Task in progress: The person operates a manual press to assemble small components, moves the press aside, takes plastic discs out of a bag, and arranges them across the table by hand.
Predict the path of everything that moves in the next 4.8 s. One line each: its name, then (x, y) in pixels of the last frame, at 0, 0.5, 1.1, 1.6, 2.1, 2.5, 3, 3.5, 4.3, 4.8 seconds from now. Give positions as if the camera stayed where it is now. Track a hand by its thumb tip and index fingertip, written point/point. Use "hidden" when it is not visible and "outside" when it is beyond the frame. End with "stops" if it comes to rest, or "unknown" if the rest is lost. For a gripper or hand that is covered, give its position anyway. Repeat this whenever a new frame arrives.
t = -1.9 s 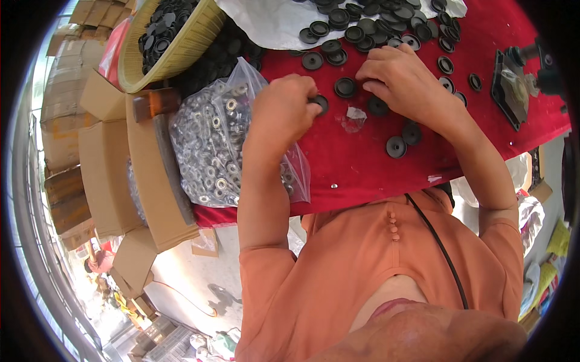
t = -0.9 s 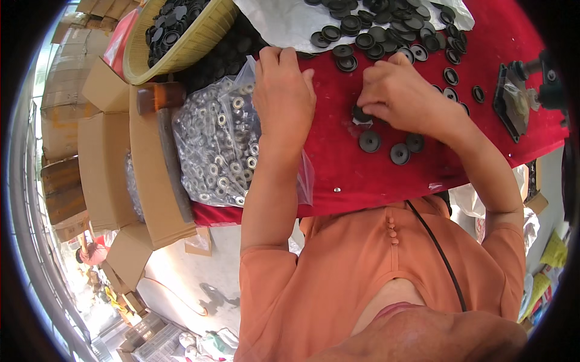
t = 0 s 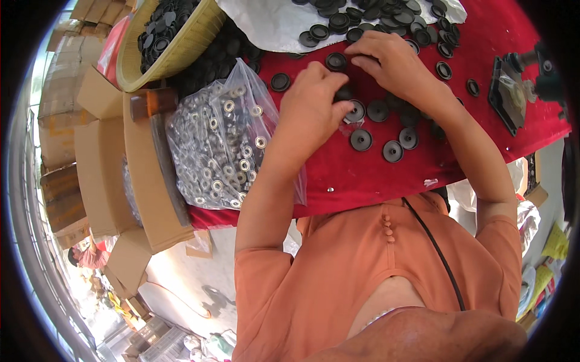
black plastic disc: (343, 93) (352, 102) (366, 111) stops
black plastic disc: (336, 62) (313, 78) (312, 79) (338, 58) (338, 58) hidden hidden hidden hidden hidden
left hand: (344, 102)/(340, 79) (351, 106)/(351, 89) (309, 82)/(305, 70) (315, 78)/(312, 57) (358, 94)/(349, 66) (373, 91)/(352, 62) (355, 84)/(325, 57) (393, 113)/(379, 69) (391, 114)/(375, 75) (355, 92)/(341, 70)
right hand: (353, 61)/(350, 54) (328, 62)/(321, 57) (358, 77)/(347, 69) (387, 88)/(377, 86) (402, 53)/(395, 46) (405, 59)/(398, 54) (425, 53)/(416, 48) (403, 54)/(392, 49) (379, 52)/(361, 40) (368, 54)/(364, 44)

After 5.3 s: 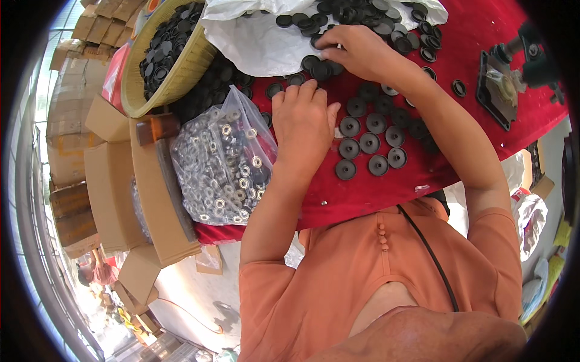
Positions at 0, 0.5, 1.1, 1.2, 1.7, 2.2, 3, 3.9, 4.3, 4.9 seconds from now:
black plastic disc: hidden (352, 63) (345, 77) (343, 78) (344, 101) (366, 94) hidden hidden hidden hidden
left hand: (333, 108)/(323, 92) (333, 107)/(322, 93) (330, 105)/(328, 85) (334, 111)/(333, 89) (320, 106)/(315, 84) (356, 126)/(352, 108) (374, 89)/(361, 59) (421, 82)/(419, 63) (327, 78)/(328, 62) (372, 80)/(373, 66)
right hand: (324, 58)/(320, 48) (356, 57)/(356, 55) (352, 74)/(349, 64) (352, 73)/(350, 63) (358, 100)/(344, 91) (402, 51)/(400, 44) (413, 65)/(411, 56) (438, 88)/(434, 66) (350, 76)/(345, 61) (395, 78)/(389, 61)

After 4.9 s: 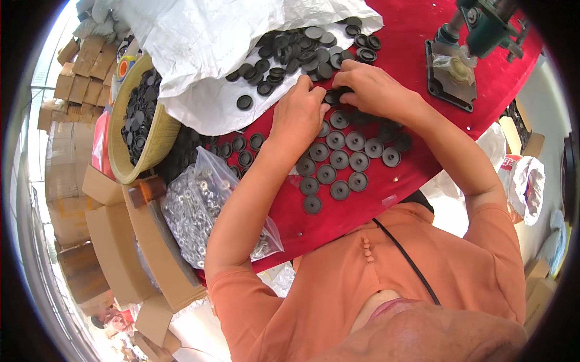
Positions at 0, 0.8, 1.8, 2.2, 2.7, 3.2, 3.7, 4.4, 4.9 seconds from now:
black plastic disc: hidden (293, 148) (303, 158) (304, 156) (306, 153) (307, 163) hidden hidden hidden
left hand: (323, 109)/(321, 95) (281, 154)/(285, 127) (287, 151)/(288, 139) (297, 161)/(297, 145) (304, 164)/(303, 155) (303, 177)/(303, 159) (357, 203)/(326, 157) (343, 183)/(307, 145) (344, 172)/(310, 131)
right hand: (345, 100)/(336, 85) (359, 55)/(355, 35) (355, 58)/(349, 54) (352, 86)/(348, 83) (355, 87)/(348, 82) (404, 53)/(399, 46) (395, 63)/(391, 49) (407, 84)/(403, 68) (378, 67)/(378, 54)

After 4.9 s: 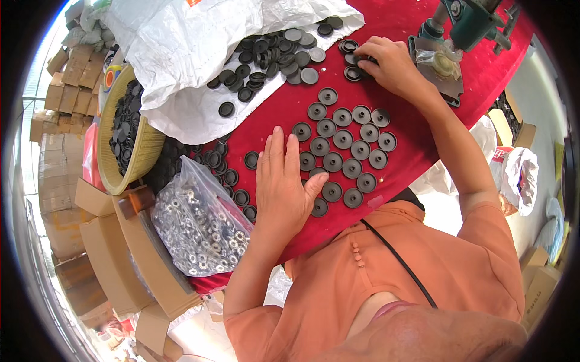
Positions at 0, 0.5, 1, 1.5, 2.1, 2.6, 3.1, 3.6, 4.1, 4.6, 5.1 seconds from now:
left hand: (327, 176)/(290, 136) (337, 158)/(305, 119) (345, 150)/(318, 113) (342, 151)/(314, 116) (343, 143)/(313, 107) (324, 134)/(299, 102) (317, 131)/(289, 102) (288, 137)/(266, 119) (253, 150)/(239, 146) (256, 143)/(255, 127) (245, 157)/(246, 130)
right hand: (358, 66)/(358, 53) (359, 51)/(360, 52) (358, 61)/(357, 55) (358, 47)/(358, 40) (364, 53)/(358, 43) (368, 92)/(355, 58) (328, 81)/(310, 64) (289, 105)/(272, 91) (259, 128)/(238, 113) (281, 134)/(269, 123) (292, 115)/(282, 109)

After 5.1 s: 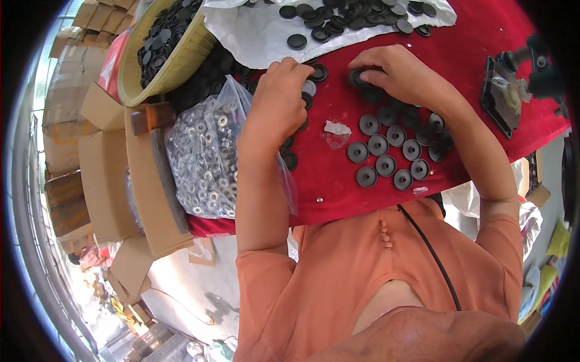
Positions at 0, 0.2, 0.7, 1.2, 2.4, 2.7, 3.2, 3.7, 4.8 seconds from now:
black plastic disc: (402, 179) (402, 179) (402, 179) (402, 179) (402, 179) (402, 179) (402, 179) (404, 175) (425, 158)
black plastic disc: hidden hidden hidden hidden (389, 83) (372, 76) (358, 68) (358, 68) (354, 72)
left hand: (299, 99)/(312, 72) (287, 95)/(293, 69) (346, 100)/(344, 69) (322, 89)/(328, 74) (377, 79)/(384, 67) (368, 82)/(375, 67) (329, 95)/(322, 68) (387, 203)/(367, 127) (389, 134)/(367, 76)
right hand: (366, 75)/(356, 65) (354, 82)/(346, 71) (401, 23)/(398, 14) (413, 43)/(408, 32) (422, 51)/(421, 47) (405, 52)/(404, 47) (393, 83)/(382, 69) (397, 175)/(393, 129) (450, 138)/(454, 101)

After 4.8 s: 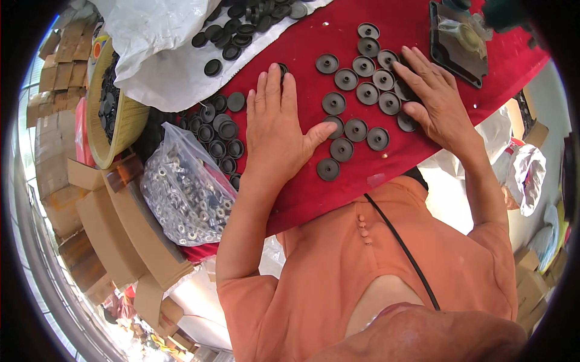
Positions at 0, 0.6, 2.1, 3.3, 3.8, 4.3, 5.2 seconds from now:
black plastic disc: (280, 71) (254, 114) (260, 119) (260, 119) hidden hidden hidden
bunch of black plastic discs: (249, 20) (249, 20) (249, 20) (267, 6) (265, 20) stops
left hand: (331, 125)/(288, 74) (294, 153)/(263, 118) (357, 157)/(324, 102) (256, 39)/(221, 23) (275, 77)/(242, 47) (281, 139)/(243, 113) (298, 129)/(271, 106)
right hand: (401, 108)/(397, 64) (359, 155)/(345, 121) (409, 109)/(411, 73) outside (308, 14)/outside (309, 44)/(306, 39) (300, 75)/(294, 76)

